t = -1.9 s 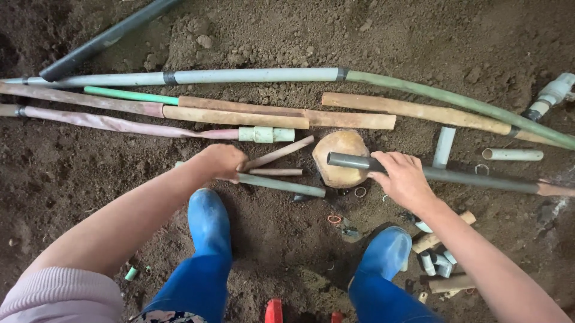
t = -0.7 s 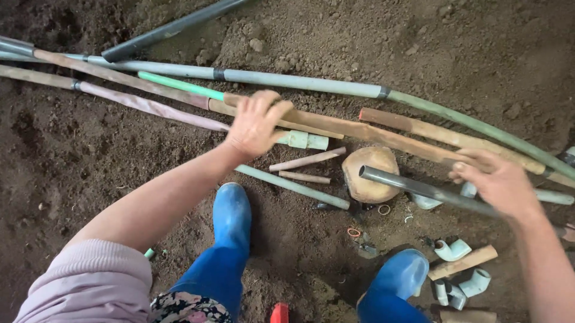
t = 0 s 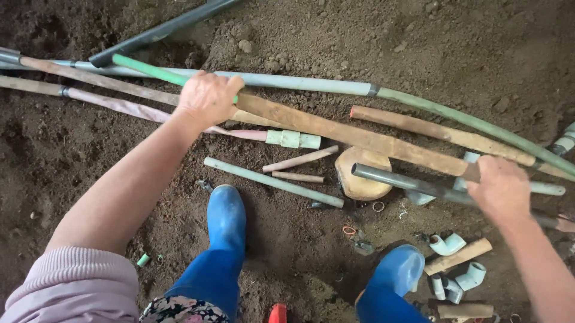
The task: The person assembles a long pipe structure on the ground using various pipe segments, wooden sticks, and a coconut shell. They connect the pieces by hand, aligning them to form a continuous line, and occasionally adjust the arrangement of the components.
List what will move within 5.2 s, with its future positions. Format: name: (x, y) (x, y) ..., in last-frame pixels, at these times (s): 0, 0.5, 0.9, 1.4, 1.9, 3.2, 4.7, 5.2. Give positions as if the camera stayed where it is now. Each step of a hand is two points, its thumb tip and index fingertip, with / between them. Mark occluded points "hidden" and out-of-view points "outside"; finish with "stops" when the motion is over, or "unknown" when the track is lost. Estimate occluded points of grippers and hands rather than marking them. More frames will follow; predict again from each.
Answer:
short flat tan hose: (355, 136) (471, 124) (337, 84) (319, 47) outside (289, 47) (318, 59) (318, 59)
thin bright green pipe: (175, 78) (177, 81) (235, 103) stops
long light gray pipe joined to green hose: (371, 90) (371, 90) (371, 90) (371, 90) (371, 90) (349, 140) (300, 113) (324, 127)
left hand: (229, 97)/(234, 91) (203, 87)/(189, 75) (360, 165)/(349, 137) (383, 162)/(378, 150) (409, 173)/(397, 150) (311, 115)/(298, 115) (144, 50)/(118, 74) (219, 104)/(208, 92)
right hand: (472, 181)/(481, 179) (539, 178)/(555, 198) (379, 193)/(395, 178) (366, 177)/(374, 165) (391, 200)/(396, 185) (462, 181)/(455, 163) (468, 178)/(475, 161) (437, 171)/(437, 157)

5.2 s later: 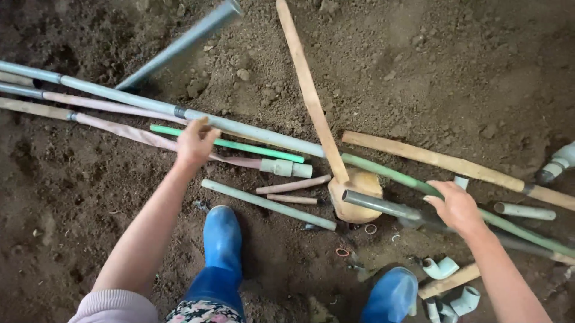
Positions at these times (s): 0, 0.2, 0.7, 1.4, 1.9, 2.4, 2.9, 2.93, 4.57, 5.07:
long light gray pipe joined to green hose: (319, 151) (319, 151) (351, 160) (330, 154) (322, 153) (354, 163) (347, 166) (346, 165) (262, 192) (262, 192)
long tan hose joined to gray and black pipe segments: (467, 168) (467, 168) (467, 168) (467, 168) (467, 168) (467, 168) (467, 168) (467, 168) (426, 158) (394, 148)
left hand: (218, 132)/(208, 120) (255, 155)/(255, 143) (256, 165)/(257, 154) (254, 141)/(259, 129) (237, 143)/(246, 127) (261, 151)/(270, 135) (267, 165)/(270, 140) (267, 165)/(270, 141) (530, 253)/(533, 250) (474, 230)/(487, 230)
right hand: (428, 196)/(429, 182) (425, 198)/(431, 184) (420, 194)/(423, 180) (460, 183)/(464, 174) (571, 234)/(557, 235) outside (495, 190)/(497, 168) (490, 187)/(488, 164) unknown

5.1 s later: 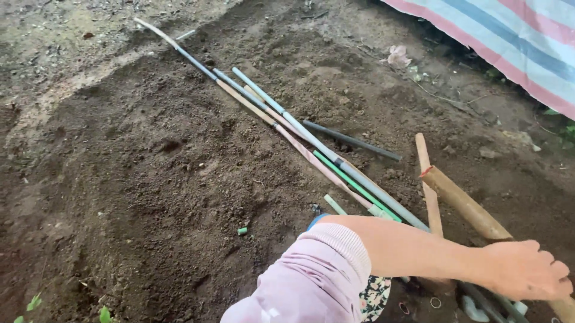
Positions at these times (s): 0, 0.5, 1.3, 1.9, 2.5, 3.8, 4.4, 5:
long tan hose joined to gray and black pipe segments: (490, 228) (562, 296) outside outside outside (563, 277) (500, 256) (481, 231)
left hand: (547, 279)/(557, 283) (511, 236)/(512, 241) (433, 203)/(454, 191) (390, 183)/(407, 170) (430, 187)/(442, 184) (426, 178)/(440, 175) (432, 211)/(452, 196) (450, 217)/(466, 210)

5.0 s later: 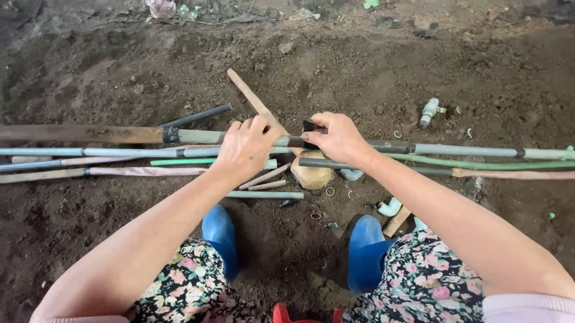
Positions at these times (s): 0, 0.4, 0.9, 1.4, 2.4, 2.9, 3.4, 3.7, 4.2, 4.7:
long tan hose joined to gray and black pipe segments: (295, 141) (300, 137) (305, 142) (304, 136) (292, 135) (313, 140) (305, 145) (288, 148) (321, 151) (287, 156)
left hand: (272, 145)/(275, 132) (268, 141)/(271, 130) (268, 131)/(277, 133) (262, 126)/(276, 127) (257, 132)/(268, 124) (196, 139)/(201, 123) (157, 143)/(165, 127) (144, 160)/(130, 127) (234, 166)/(246, 145) (172, 174)/(181, 157)
right hand: (305, 138)/(307, 131) (314, 132)/(313, 131) (313, 133)/(320, 133) (308, 136)/(311, 133) (304, 134)/(307, 132) (387, 147)/(384, 144) (381, 155)/(376, 151) (339, 154)/(332, 155) (265, 152)/(263, 149) (397, 95)/(402, 121)

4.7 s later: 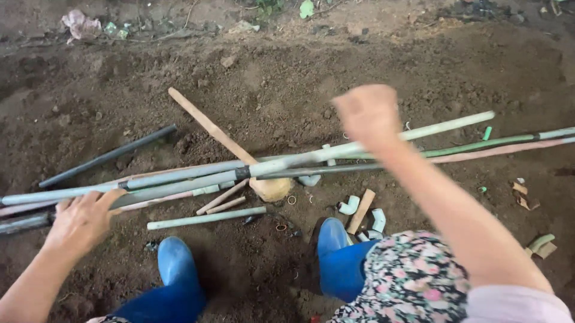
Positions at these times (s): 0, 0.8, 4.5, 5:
long tan hose joined to gray and black pipe segments: (243, 172) (232, 165) (67, 227) outside
left hand: (112, 213)/(122, 191) (72, 231)/(74, 206) outside outside
right hand: (335, 103)/(343, 127) (401, 134)/(396, 110) unknown

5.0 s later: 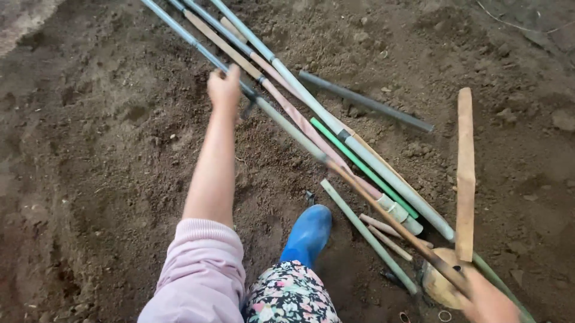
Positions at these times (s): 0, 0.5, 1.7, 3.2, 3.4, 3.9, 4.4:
long tan hose joined to gray and black pipe segments: (256, 99) (259, 97) (415, 233) (388, 216) (384, 212) (397, 225) (390, 219)
left hand: (236, 67)/(229, 72) (391, 201)/(394, 189) (447, 263)/(431, 242) (433, 272)/(421, 250) (454, 295)/(450, 277) (454, 301)/(445, 277) (469, 307)/(469, 290)
right hand: (448, 285)/(445, 258) (442, 275)/(445, 261) outside outside/(503, 322) outside/(510, 321) outside outside

